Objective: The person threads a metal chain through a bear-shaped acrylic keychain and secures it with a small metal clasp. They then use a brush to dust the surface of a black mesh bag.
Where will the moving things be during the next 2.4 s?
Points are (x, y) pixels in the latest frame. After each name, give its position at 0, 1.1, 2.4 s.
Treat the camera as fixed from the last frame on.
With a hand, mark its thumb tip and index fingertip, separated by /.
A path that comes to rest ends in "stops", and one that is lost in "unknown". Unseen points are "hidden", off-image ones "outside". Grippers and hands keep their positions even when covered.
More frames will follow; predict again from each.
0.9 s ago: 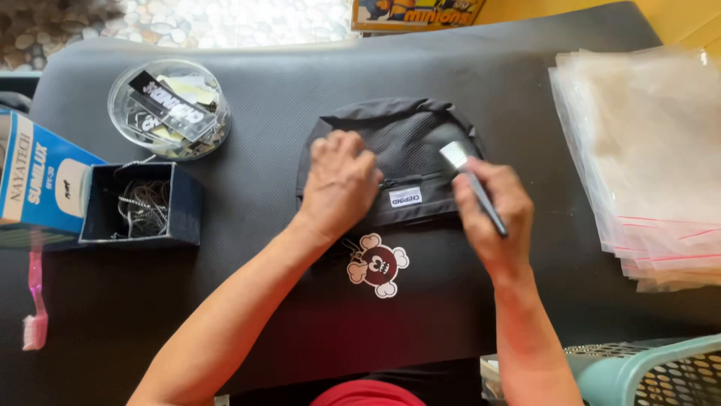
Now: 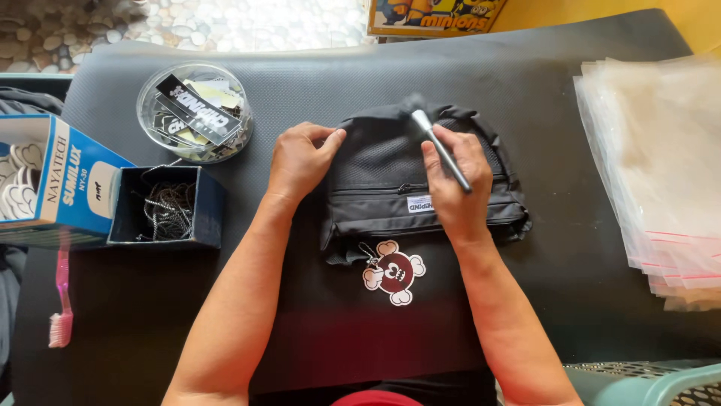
black makeup brush with silver ferrule: (439, 147) (393, 172) (572, 201)
right hand: (427, 143)/(432, 132) (380, 178)/(376, 162) (564, 186)/(561, 185)

